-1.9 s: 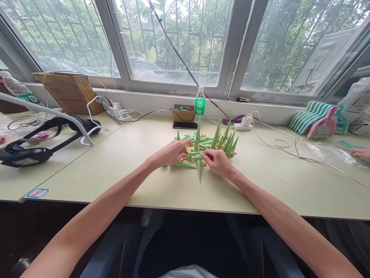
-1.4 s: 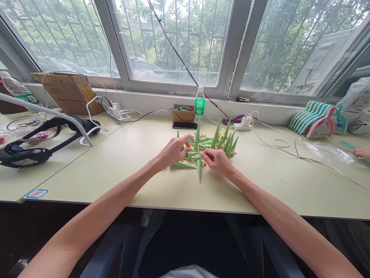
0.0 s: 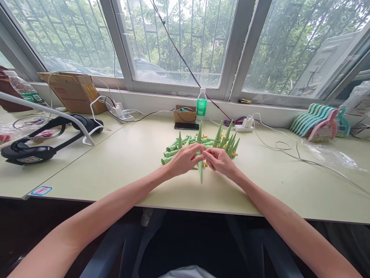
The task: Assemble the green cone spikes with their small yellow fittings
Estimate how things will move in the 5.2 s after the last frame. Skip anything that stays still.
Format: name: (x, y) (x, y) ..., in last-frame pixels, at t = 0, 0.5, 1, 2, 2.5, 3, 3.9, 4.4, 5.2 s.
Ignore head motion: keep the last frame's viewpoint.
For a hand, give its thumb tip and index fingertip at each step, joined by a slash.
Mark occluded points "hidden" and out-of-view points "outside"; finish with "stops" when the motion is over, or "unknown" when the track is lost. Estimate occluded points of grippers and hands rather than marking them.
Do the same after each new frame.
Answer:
green cone spike: (201, 168) (201, 168) (201, 167) (200, 169) (197, 167) (195, 164) stops
left hand: (205, 156)/(205, 154) (206, 158)/(203, 154) (205, 161)/(204, 153) (203, 163)/(205, 156) (199, 155)/(202, 155) (197, 152)/(202, 154) stops

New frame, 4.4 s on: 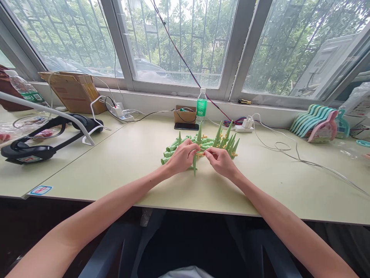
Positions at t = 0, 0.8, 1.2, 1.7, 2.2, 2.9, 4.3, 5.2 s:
left hand: (196, 150)/(200, 152) (195, 150)/(200, 152) (196, 150)/(199, 152) (196, 150)/(200, 152) (196, 150)/(200, 152) (198, 153)/(202, 154) (202, 161)/(202, 157) (202, 161)/(202, 158)

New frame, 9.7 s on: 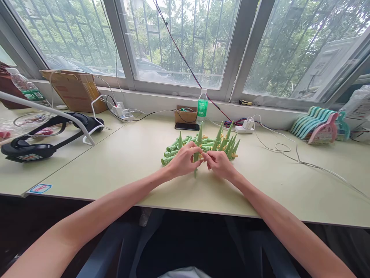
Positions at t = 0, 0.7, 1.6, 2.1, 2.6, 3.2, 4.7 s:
right hand: (202, 154)/(208, 166) (201, 155)/(206, 162) (201, 156)/(200, 156) (202, 156)/(200, 155) (201, 156)/(199, 154) (202, 156)/(199, 154) (203, 157)/(203, 157)

